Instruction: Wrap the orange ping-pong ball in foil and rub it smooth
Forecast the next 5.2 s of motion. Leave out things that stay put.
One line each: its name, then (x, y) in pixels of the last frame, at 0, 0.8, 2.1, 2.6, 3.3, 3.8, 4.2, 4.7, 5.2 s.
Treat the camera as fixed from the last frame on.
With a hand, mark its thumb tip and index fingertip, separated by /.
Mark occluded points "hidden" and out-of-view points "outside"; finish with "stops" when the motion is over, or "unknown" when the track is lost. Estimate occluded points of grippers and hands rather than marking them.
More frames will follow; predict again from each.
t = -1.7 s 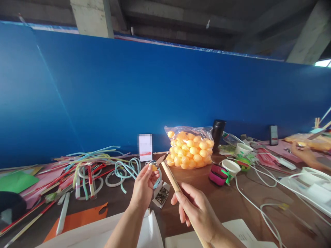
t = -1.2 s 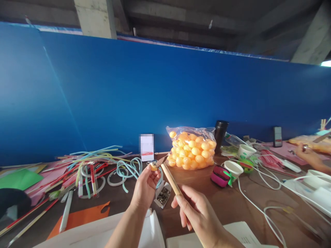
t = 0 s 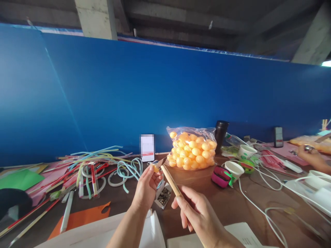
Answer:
small hammer with wooden handle: (175, 187) (177, 186) (175, 187) (174, 187) (173, 189) (173, 190) (180, 186) (183, 192) (183, 195)
left hand: (153, 167)/(155, 166) (156, 167)/(154, 159) (154, 167)/(153, 159) (154, 166)/(153, 159) (154, 167)/(153, 159) (154, 167)/(153, 160) (150, 166)/(151, 164) stops
right hand: (177, 195)/(174, 202) (178, 193)/(174, 200) (177, 193)/(174, 201) (177, 193)/(174, 201) (176, 194)/(174, 203) (176, 194)/(174, 202) (182, 190)/(179, 188) (188, 201)/(184, 191) (185, 199)/(183, 192)

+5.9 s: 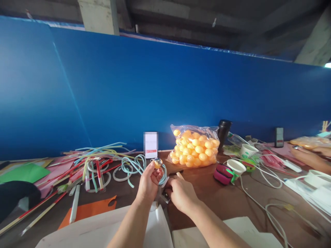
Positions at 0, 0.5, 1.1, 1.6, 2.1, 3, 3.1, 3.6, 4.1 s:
right hand: (169, 189)/(166, 188) (172, 183)/(170, 185) (171, 177)/(171, 181) (171, 190)/(167, 188) (170, 190)/(165, 187) (170, 186)/(168, 186) (171, 185)/(168, 186) (170, 181)/(169, 185) (169, 192)/(164, 189)

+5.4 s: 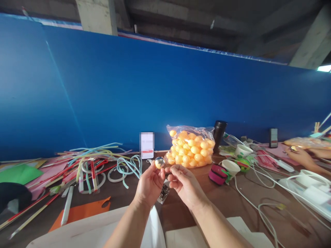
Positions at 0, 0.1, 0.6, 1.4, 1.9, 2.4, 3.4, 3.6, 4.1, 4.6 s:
orange ping-pong ball partly covered in silver: (160, 163) (162, 164) (164, 166) (166, 165) stops
left hand: (156, 163)/(161, 162) (158, 163)/(163, 162) (161, 166)/(164, 164) (163, 165)/(167, 163) (163, 165)/(168, 163) (163, 165)/(168, 162) (164, 167)/(167, 161) stops

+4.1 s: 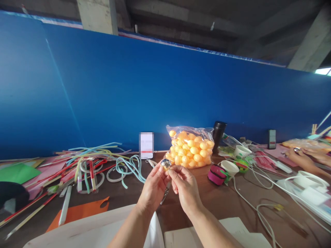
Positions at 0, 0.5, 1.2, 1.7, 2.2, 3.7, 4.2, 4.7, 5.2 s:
orange ping-pong ball partly covered in silver: (167, 165) (166, 165) (166, 166) (166, 166) (166, 165) (167, 166) (167, 166) (154, 159) (151, 162)
small hammer with wooden handle: (192, 217) (192, 217) (192, 217) (192, 217) (192, 217) (192, 217) (192, 217) (192, 217) (181, 184)
left hand: (163, 167)/(166, 161) (163, 169)/(167, 161) (162, 170)/(167, 161) (163, 170)/(167, 162) (163, 170)/(167, 161) (165, 169)/(169, 160) (165, 169)/(169, 160) (151, 161)/(154, 157) (149, 164)/(150, 162)
right hand: (169, 169)/(170, 172) (169, 170)/(170, 172) (168, 172)/(169, 173) (169, 172)/(169, 173) (168, 170)/(170, 173) (170, 169)/(173, 170) (169, 169)/(171, 170) (178, 174)/(182, 176) (184, 189)/(182, 194)

